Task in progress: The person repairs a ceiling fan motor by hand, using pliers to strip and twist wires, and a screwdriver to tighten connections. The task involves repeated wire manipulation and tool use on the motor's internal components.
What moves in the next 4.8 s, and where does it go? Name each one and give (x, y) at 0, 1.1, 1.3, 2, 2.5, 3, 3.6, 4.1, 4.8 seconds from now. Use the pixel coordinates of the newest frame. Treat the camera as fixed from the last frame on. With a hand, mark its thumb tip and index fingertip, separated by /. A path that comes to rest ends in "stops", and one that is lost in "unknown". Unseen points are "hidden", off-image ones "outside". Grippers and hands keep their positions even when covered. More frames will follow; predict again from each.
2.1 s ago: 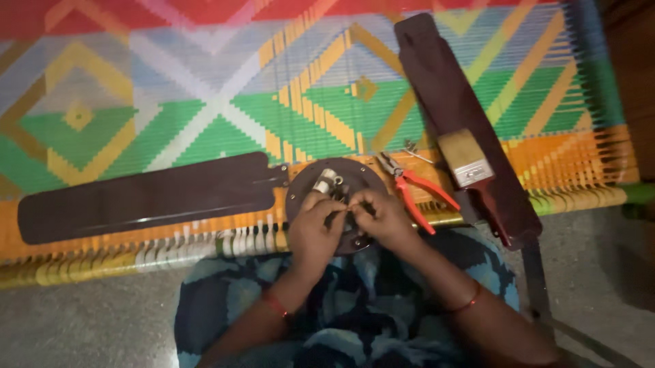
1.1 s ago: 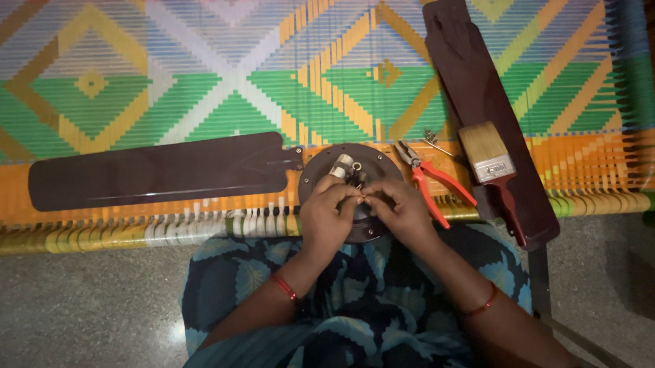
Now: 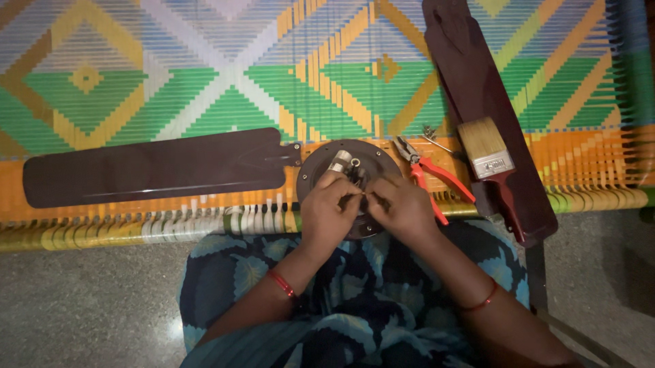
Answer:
black-handled screwdriver: (451, 151) (451, 151) (451, 151) (451, 151) (450, 150) (450, 143) (383, 206) (387, 202) (382, 201)
right hand: (370, 199)/(372, 191) (370, 187)/(367, 188) (373, 186)/(369, 188) (369, 187)/(367, 187) (443, 153)/(443, 144) (443, 149)/(448, 149) (388, 216)/(381, 196) (398, 218)/(382, 188) (393, 214)/(379, 187)

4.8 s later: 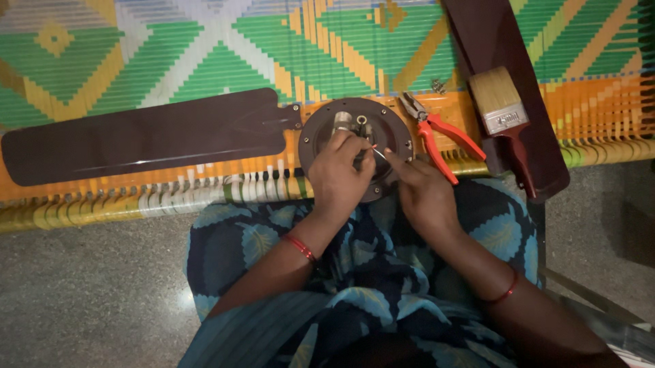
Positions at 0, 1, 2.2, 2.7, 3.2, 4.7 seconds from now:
black-handled screwdriver: (392, 163) (390, 163) (400, 154) (400, 147) (402, 144) (415, 144)
left hand: (370, 151)/(367, 144) (366, 148)/(363, 143) (363, 149)/(364, 148) (369, 152)/(372, 147) (369, 147)/(366, 128) (365, 148)/(361, 145)
right hand: (403, 177)/(388, 150) (394, 175)/(381, 148) (375, 151)/(377, 140) (379, 154)/(377, 159) (381, 147)/(380, 137) (395, 152)/(394, 136)

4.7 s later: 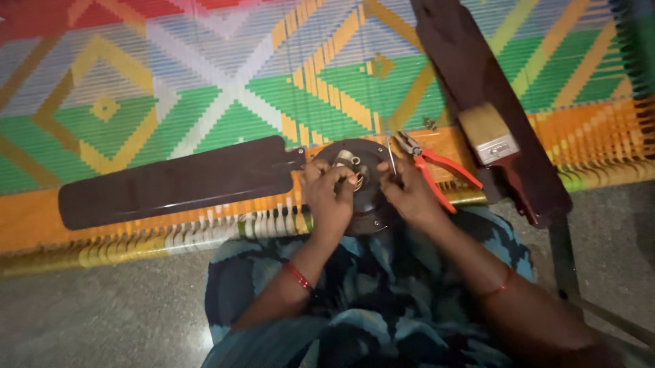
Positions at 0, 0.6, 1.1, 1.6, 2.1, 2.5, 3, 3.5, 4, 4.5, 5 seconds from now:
red-handled pliers: (430, 164) (430, 164) (430, 164) (425, 162) (443, 179) (403, 222) (398, 218) stops
black-handled screwdriver: (396, 175) (397, 175) (446, 131) (438, 143) stops
left hand: (355, 180)/(351, 177) (350, 177)/(346, 175) (365, 184)/(360, 178) (365, 189)/(364, 185) (368, 189)/(367, 185) stops
right hand: (384, 182)/(383, 168) (403, 188)/(399, 169) (443, 135)/(441, 126) (422, 175)/(443, 164) (440, 195)/(444, 183) (406, 233)/(396, 217) (399, 224)/(403, 225) (396, 219)/(396, 219) (396, 217)/(394, 217) (395, 215)/(396, 219) (389, 216)/(393, 217)

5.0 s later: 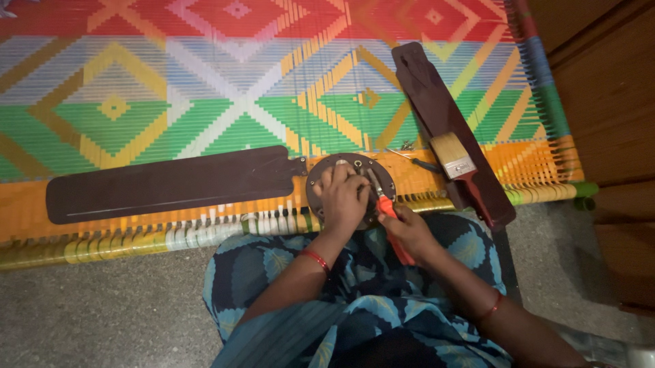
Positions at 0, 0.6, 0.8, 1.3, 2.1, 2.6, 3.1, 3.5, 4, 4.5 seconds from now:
left hand: (367, 188)/(365, 185) (366, 184)/(363, 182) (365, 182)/(363, 182) (365, 181)/(361, 176) (391, 195)/(381, 194) (401, 204)/(382, 194) (399, 206)/(383, 199) (398, 208)/(380, 195) (389, 215)/(387, 194) (386, 214)/(382, 192)
right hand: (381, 217)/(381, 220) (386, 210)/(379, 210) (385, 211)/(377, 211) (383, 211)/(378, 210) (381, 227)/(377, 223) (382, 228)/(379, 234) (378, 226)/(373, 230) (380, 230)/(374, 229) (392, 221)/(384, 223) (395, 218)/(383, 214)

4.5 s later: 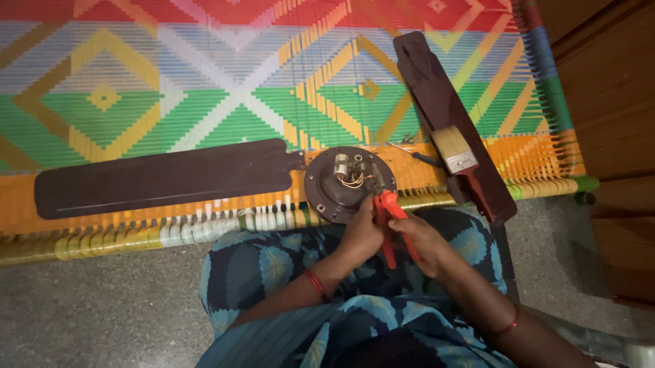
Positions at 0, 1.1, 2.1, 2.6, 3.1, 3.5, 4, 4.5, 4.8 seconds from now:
left hand: (384, 218)/(381, 195) (362, 181)/(362, 179) stops
right hand: (394, 223)/(381, 217) (387, 226)/(379, 211) (386, 227)/(378, 214) (376, 230)/(373, 225) (375, 226)/(371, 216) (378, 225)/(377, 207) (379, 220)/(374, 205) (378, 221)/(375, 208) (377, 222)/(374, 211)

